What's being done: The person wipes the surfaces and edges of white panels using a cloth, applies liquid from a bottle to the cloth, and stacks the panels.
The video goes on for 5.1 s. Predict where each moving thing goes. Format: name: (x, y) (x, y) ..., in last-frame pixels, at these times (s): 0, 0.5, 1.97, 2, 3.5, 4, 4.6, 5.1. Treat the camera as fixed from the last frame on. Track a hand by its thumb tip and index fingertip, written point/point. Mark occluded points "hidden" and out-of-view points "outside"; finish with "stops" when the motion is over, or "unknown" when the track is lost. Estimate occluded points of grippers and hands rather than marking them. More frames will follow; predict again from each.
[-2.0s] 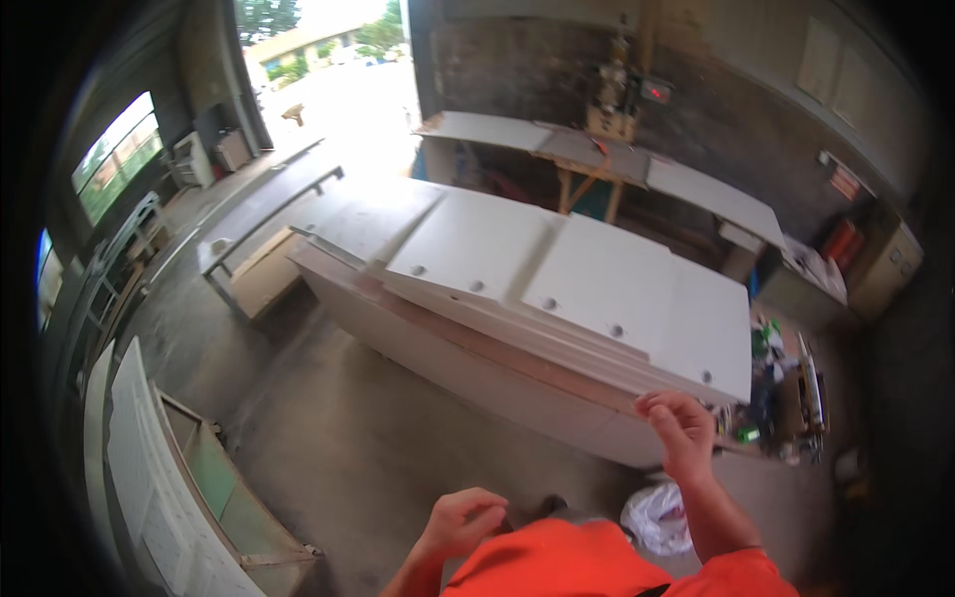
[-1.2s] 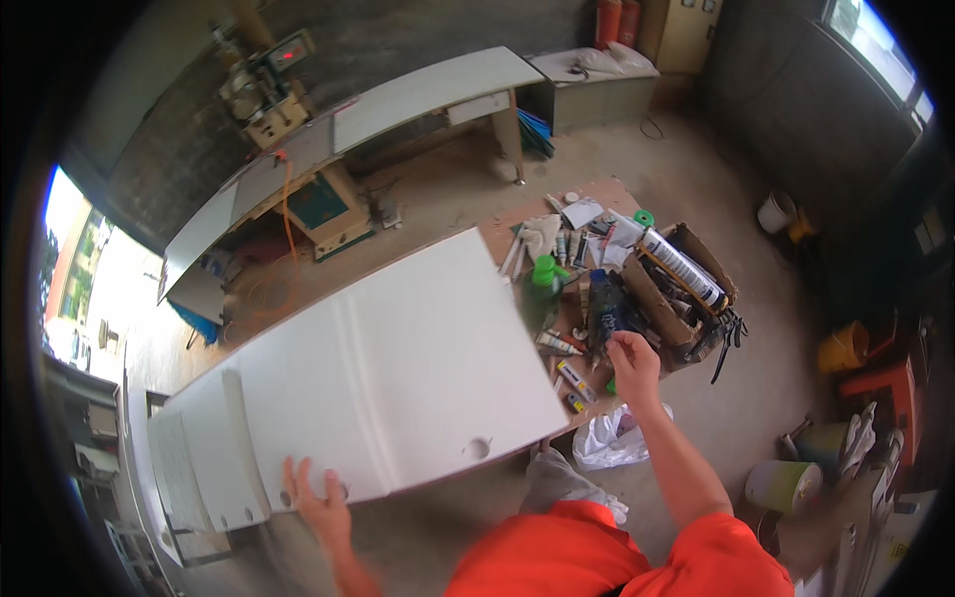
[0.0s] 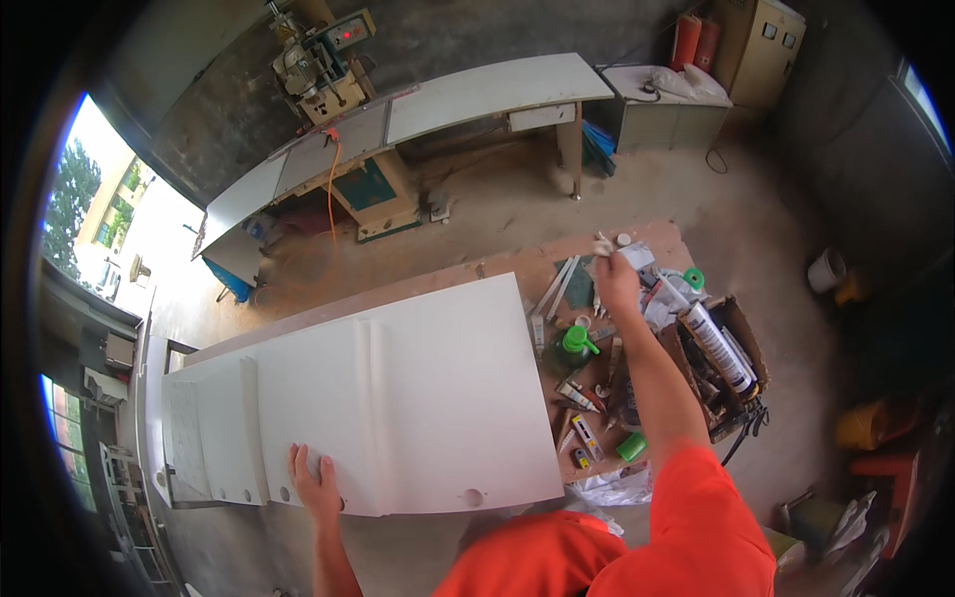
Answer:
beige cloth rag: (603, 249) (640, 421) hidden hidden (648, 412) (235, 454) (206, 416) (189, 392)
left hand: (322, 461)/(303, 445) (611, 414)/(606, 394) (599, 332)/(594, 308) (597, 333)/(592, 310) (585, 377)/(584, 325) (301, 534)/(288, 525) (234, 485)/(219, 476) (241, 492)/(223, 479)
right hand: (602, 263)/(604, 267) (651, 398)/(625, 369) (605, 301)/(606, 283) (604, 303)/(605, 282) (677, 336)/(669, 354) (263, 402)/(259, 380) (234, 407)/(227, 386) (209, 398)/(209, 366)

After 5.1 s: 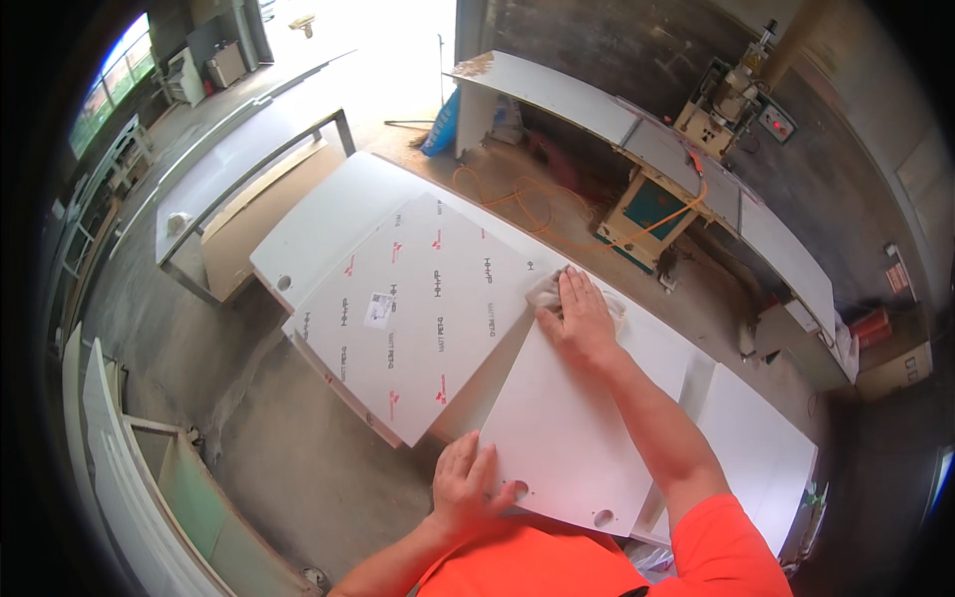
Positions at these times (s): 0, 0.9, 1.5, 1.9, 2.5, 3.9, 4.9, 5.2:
beige cloth rag: (567, 298) (548, 314) (679, 350) (658, 350) (563, 367) (519, 404) (596, 497) (492, 473)
left hand: (514, 483)/(487, 449) (520, 486)/(508, 421) (522, 485)/(509, 417) (519, 482)/(508, 416) (512, 465)/(497, 400) (401, 435)/(456, 459) (426, 434)/(458, 454) (415, 432)/(461, 449)
right hand: (536, 312)/(564, 273) (525, 334)/(559, 288) (641, 344)/(687, 332) (613, 343)/(662, 327) (530, 384)/(568, 341) (471, 452)/(494, 391) (571, 505)/(598, 490) (471, 484)/(469, 453)

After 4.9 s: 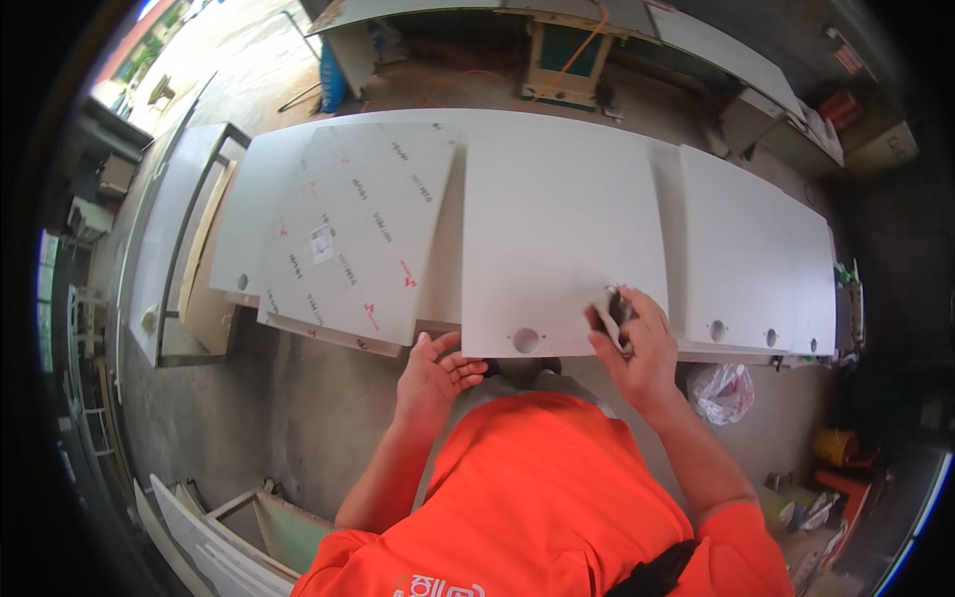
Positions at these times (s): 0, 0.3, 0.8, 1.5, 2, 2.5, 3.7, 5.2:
beige cloth rag: (612, 318) (496, 338) (476, 342) (584, 198) (613, 232) (619, 207) (346, 308) (533, 385)
white panel with two hinge holes and film backing: (564, 239) (563, 242) (561, 238) (561, 242) (560, 227) (569, 174) (473, 232) (440, 249)
left hand: (418, 332)/(460, 338) (405, 335)/(463, 333) (390, 346)/(456, 329) (457, 348)/(456, 332) (468, 322)/(464, 307) (553, 337)/(510, 309) (464, 360)/(448, 333) (334, 332)/(314, 320)
right hand: (591, 337)/(611, 310) (482, 360)/(464, 329) (465, 374)/(445, 335) (587, 217)/(586, 184) (615, 250)/(616, 221) (648, 190)/(620, 178) (351, 358)/(332, 332) (510, 379)/(523, 390)

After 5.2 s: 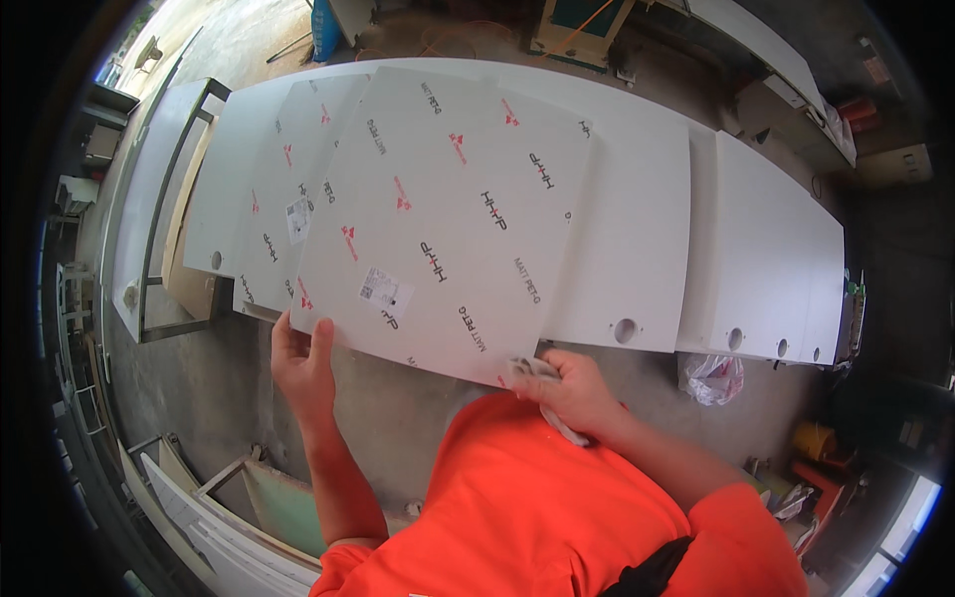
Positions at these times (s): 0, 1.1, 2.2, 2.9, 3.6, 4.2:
beige cloth rag: (540, 385) (578, 367) (851, 286) (849, 288) (831, 307) (715, 189)
white panel with two hinge holes and film backing: (440, 224) (338, 171) stops
green plastic bottle: hidden hidden (824, 283) (835, 286) (849, 283) (849, 283)
left hand: (316, 318)/(293, 303) (347, 339)/(337, 324) (701, 292)/(699, 289) (706, 295)/(706, 289) (712, 289)/(711, 283) (579, 354)/(576, 346)
right hand: (516, 378)/(528, 388) (590, 342)/(566, 328) (850, 275)/(843, 282) (852, 272)/(842, 283) (849, 291)/(841, 291) (752, 139)/(727, 142)

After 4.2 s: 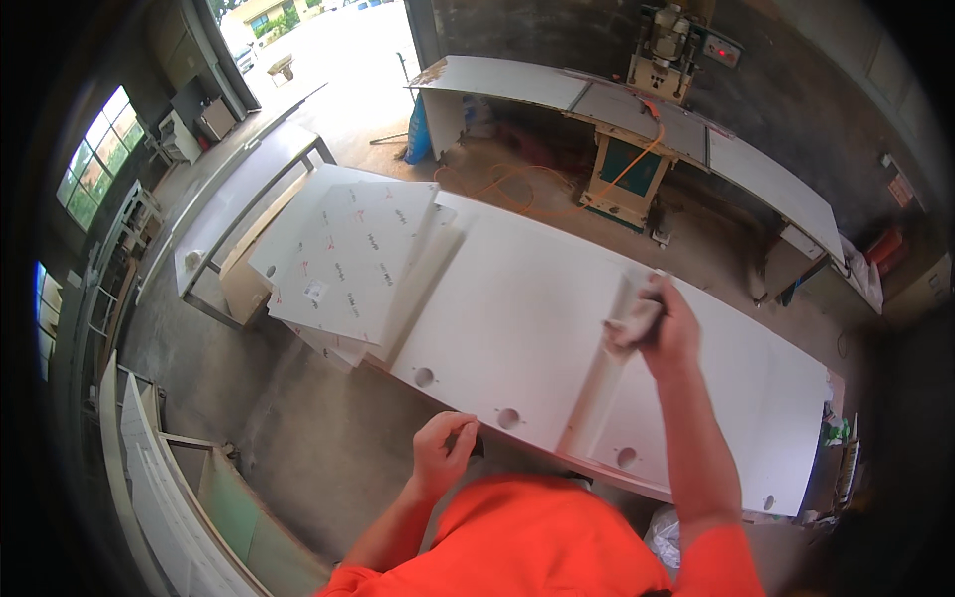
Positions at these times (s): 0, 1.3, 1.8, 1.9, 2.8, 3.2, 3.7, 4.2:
beige cloth rag: (634, 321) (574, 245) (516, 227) (580, 243) (592, 278) (633, 258) (626, 269) (576, 434)
left hand: (473, 430)/(472, 422) (476, 429)/(450, 389) (470, 425)/(448, 389) (471, 427)/(447, 389) (463, 425)/(444, 387) (462, 424)/(442, 386) (461, 421)/(445, 383) (462, 416)/(447, 378)
right hand: (674, 273)/(652, 278) (537, 275)/(571, 238) (479, 250)/(510, 216) (542, 261)/(577, 231) (535, 300)/(594, 271) (582, 262)/(632, 245) (559, 284)/(622, 261) (498, 468)/(558, 438)

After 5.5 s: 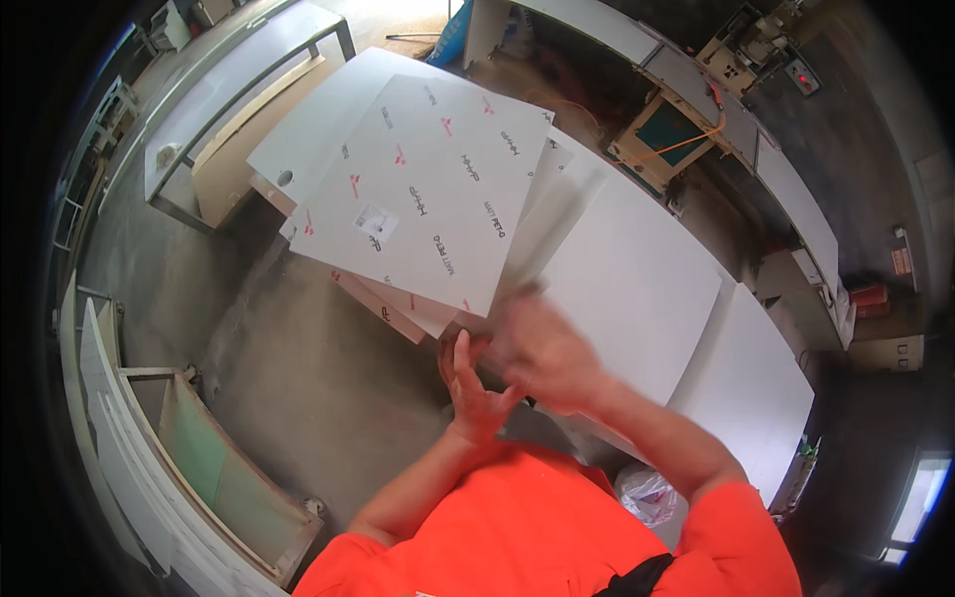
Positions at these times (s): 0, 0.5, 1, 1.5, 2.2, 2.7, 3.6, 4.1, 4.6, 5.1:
beige cloth rag: (519, 306) (568, 385) (631, 417) (620, 454) (684, 490) (646, 314) (512, 181) (421, 104) (585, 146) (546, 159)
white panel with two hinge holes and film backing: (619, 296) (612, 308) (614, 304) (625, 311) (622, 336) (476, 214) (423, 185) (430, 192) stops
left hand: (532, 381)/(463, 334) (502, 366)/(487, 333) (476, 363)/(492, 343) (556, 404)/(578, 355) (581, 416)/(614, 393) (395, 298)/(395, 275) (341, 288)/(333, 222) (339, 314)/(338, 240) (338, 325)/(331, 237) (366, 263)/(377, 183)
right hand: (526, 337)/(529, 286) (558, 450)/(562, 400) (587, 455)/(618, 425) (626, 472)/(630, 458) (678, 442)/(679, 430) (593, 290)/(595, 294) (531, 171)/(547, 155) (420, 115)/(436, 91) (583, 146)/(588, 144) (538, 186)/(555, 159)

